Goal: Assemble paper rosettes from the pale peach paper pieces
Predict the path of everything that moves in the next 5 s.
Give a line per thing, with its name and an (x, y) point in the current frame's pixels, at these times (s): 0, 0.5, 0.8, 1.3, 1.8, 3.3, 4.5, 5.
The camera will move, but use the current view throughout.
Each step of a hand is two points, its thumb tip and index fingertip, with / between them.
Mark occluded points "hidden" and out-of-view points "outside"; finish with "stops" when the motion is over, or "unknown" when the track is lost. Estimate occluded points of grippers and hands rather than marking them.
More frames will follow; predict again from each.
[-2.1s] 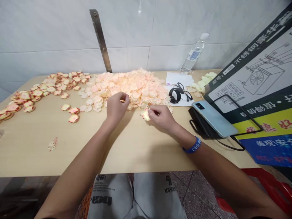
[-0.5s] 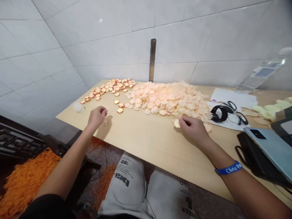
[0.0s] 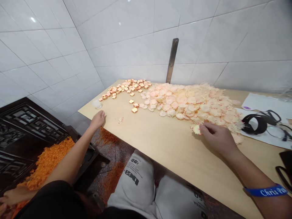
layered pale peach paper rosette: (197, 129) (196, 130) (197, 130) (196, 130) (195, 130) (202, 120) (205, 124) (200, 120)
left hand: (106, 112)/(107, 112) (118, 113)/(118, 111) (132, 127)/(122, 113) (131, 124)/(120, 110) (130, 125)/(120, 111) (204, 118)/(196, 125) (207, 122)/(202, 126) (203, 118)/(197, 122)
right hand: (200, 127)/(209, 135) (199, 128)/(206, 136) (199, 127)/(206, 135) (198, 127)/(206, 135) (199, 127)/(208, 135) (204, 118)/(206, 120) (233, 114)/(232, 117) (212, 116)/(212, 127)

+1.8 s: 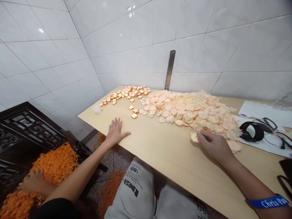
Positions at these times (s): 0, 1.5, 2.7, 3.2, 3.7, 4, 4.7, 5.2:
layered pale peach paper rosette: (195, 137) (201, 127) (204, 131) (199, 127) (196, 129) (201, 129) (197, 130) (198, 129)
left hand: (130, 131)/(120, 117) (203, 125)/(195, 132) (205, 129)/(201, 133) (202, 125)/(196, 129) (198, 120)/(191, 131) (206, 132)/(209, 127) (178, 105)/(177, 99) (203, 130)/(194, 130)
right hand: (198, 134)/(207, 142) (203, 125)/(204, 127) (230, 121)/(229, 124) (211, 124)/(211, 134) (196, 128)/(201, 135) (201, 128)/(205, 134) (200, 128)/(204, 136) (201, 126)/(202, 133)

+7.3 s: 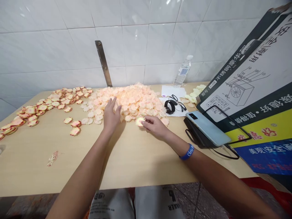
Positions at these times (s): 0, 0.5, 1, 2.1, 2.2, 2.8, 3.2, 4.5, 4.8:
left hand: (120, 103)/(120, 101) (141, 117)/(136, 125) (141, 117)/(139, 120) (144, 120)/(141, 121) (142, 119)/(138, 123) (143, 118)/(144, 114) (122, 106)/(123, 105) (134, 111)/(137, 116) (141, 118)/(141, 120)

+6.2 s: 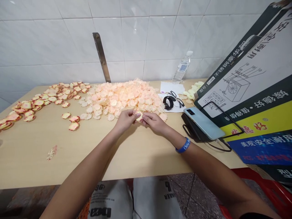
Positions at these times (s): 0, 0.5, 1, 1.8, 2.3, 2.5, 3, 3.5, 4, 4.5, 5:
left hand: (142, 114)/(137, 120) (137, 107)/(133, 120) (141, 114)/(141, 109) (140, 111)/(138, 113) (132, 105)/(133, 104) (145, 115)/(142, 117) (137, 109)/(134, 122) (142, 114)/(143, 112) (120, 103)/(122, 103) (146, 116)/(140, 119) (141, 113)/(136, 119)

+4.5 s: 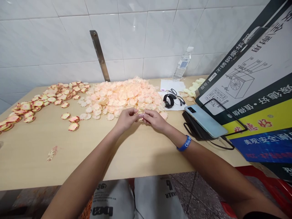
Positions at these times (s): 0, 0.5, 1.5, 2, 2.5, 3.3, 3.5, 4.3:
layered pale peach paper rosette: (141, 115) (139, 114) (141, 115) (148, 106) (144, 111) stops
left hand: (145, 115)/(139, 118) (140, 112)/(136, 118) (145, 114)/(138, 122) (141, 113)/(141, 113) (137, 109)/(138, 107) (136, 109)/(136, 111) (126, 102)/(125, 103) (136, 111)/(138, 109)
right hand: (140, 114)/(145, 120) (140, 114)/(143, 120) (143, 111)/(146, 114) (150, 102)/(153, 108) (144, 110)/(148, 113) (142, 112)/(146, 116) (144, 111)/(147, 113) (144, 111)/(147, 112)

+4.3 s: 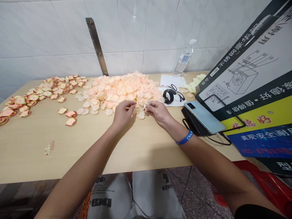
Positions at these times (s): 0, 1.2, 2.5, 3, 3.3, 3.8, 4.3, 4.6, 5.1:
left hand: (135, 106)/(137, 105) (129, 100)/(124, 98) (140, 109)/(140, 109) (139, 106)/(139, 110) (140, 109)/(140, 111) (139, 108)/(139, 112) (139, 109)/(140, 110) (139, 110)/(141, 113) (136, 112)/(136, 115)
right hand: (143, 106)/(146, 108) (144, 105)/(146, 104) (140, 108)/(142, 109) (141, 106)/(144, 110) (140, 107)/(143, 110) (140, 109)/(144, 113) (141, 109)/(146, 112) (141, 108)/(145, 112) (139, 112)/(145, 115)

